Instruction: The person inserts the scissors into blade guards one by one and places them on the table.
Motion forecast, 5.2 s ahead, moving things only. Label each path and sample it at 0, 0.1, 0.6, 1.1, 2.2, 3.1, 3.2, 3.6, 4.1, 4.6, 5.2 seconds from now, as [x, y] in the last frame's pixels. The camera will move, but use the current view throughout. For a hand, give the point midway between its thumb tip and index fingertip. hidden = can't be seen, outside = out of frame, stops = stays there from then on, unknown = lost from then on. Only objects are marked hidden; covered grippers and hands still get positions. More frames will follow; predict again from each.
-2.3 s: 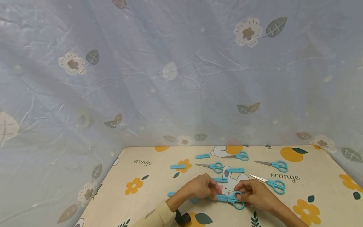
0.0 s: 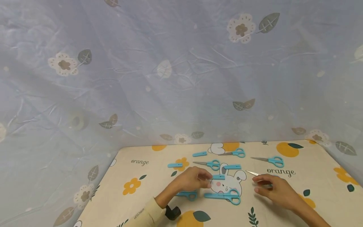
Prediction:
blue-handled scissors: [265, 179] [265, 179] [265, 179] [265, 179] [267, 179] [265, 180] [265, 180] [265, 180] [264, 178] [264, 179] [256, 186]
left hand: [211, 181] [210, 180] [210, 175] [213, 173] [217, 178] [216, 180] [216, 180] [215, 180] [212, 181] [210, 181] [207, 181]
right hand: [252, 183] [253, 182] [263, 177] [266, 176] [268, 182] [267, 183] [267, 183] [267, 182] [265, 178] [265, 177] [259, 182]

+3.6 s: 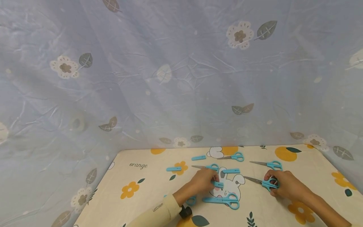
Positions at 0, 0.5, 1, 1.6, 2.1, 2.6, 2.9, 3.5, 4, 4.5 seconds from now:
blue-handled scissors: [264, 183] [263, 182] [262, 183] [255, 189] [250, 191] [246, 191] [245, 191] [245, 191] [245, 191] [242, 192]
blue blade guard: [218, 184] [216, 184] [214, 185] [211, 184] [212, 188] [214, 188] [215, 188] [215, 188] [215, 189] [218, 191]
left hand: [214, 184] [211, 184] [209, 185] [206, 185] [207, 187] [210, 187] [211, 187] [211, 187] [211, 188] [214, 189]
right hand: [266, 186] [264, 182] [263, 181] [257, 185] [251, 188] [248, 187] [245, 187] [246, 187] [245, 187] [242, 188]

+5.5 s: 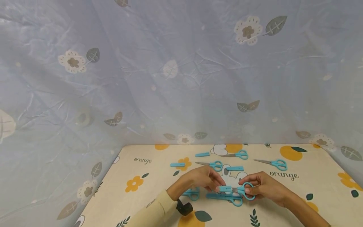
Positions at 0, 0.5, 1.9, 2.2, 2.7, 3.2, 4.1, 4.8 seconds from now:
blue blade guard: [225, 189] [225, 190] [228, 190] [228, 190] [229, 191] [230, 190] [230, 191] [234, 187]
left hand: [221, 187] [221, 188] [224, 189] [224, 189] [225, 189] [225, 188] [227, 189] [231, 186]

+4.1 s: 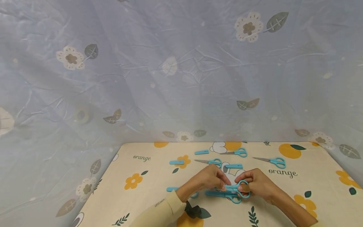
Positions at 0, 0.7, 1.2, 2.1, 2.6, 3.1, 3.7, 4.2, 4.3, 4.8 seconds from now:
blue-handled scissors: [236, 189] [239, 184] [243, 183] stops
blue blade guard: [229, 189] [233, 184] [235, 182] [235, 183] [235, 183] [236, 184] [232, 183] stops
left hand: [226, 187] [230, 183] [231, 181] [230, 181] [231, 182] [233, 181] [234, 178] [236, 170] [236, 169] [237, 165]
right hand: [235, 185] [237, 181] [244, 179] [249, 178] [250, 178] [251, 177] [253, 175] [260, 170] [261, 169] [268, 164]

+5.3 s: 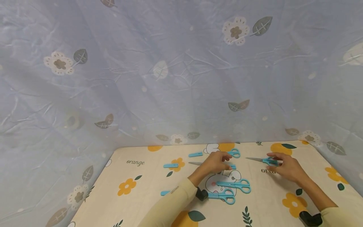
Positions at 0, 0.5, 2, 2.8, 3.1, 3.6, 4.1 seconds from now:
blue-handled scissors: [264, 160] [264, 160] [263, 160] [263, 161] [263, 162] [263, 164] [264, 168]

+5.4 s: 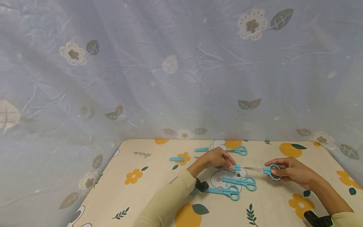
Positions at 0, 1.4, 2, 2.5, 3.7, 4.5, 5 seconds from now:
blue-handled scissors: [266, 170] [263, 170] [263, 170] [260, 171] [254, 171] [253, 170] [251, 170]
right hand: [266, 167] [263, 167] [263, 167] [261, 167] [255, 166] [253, 166] [251, 166]

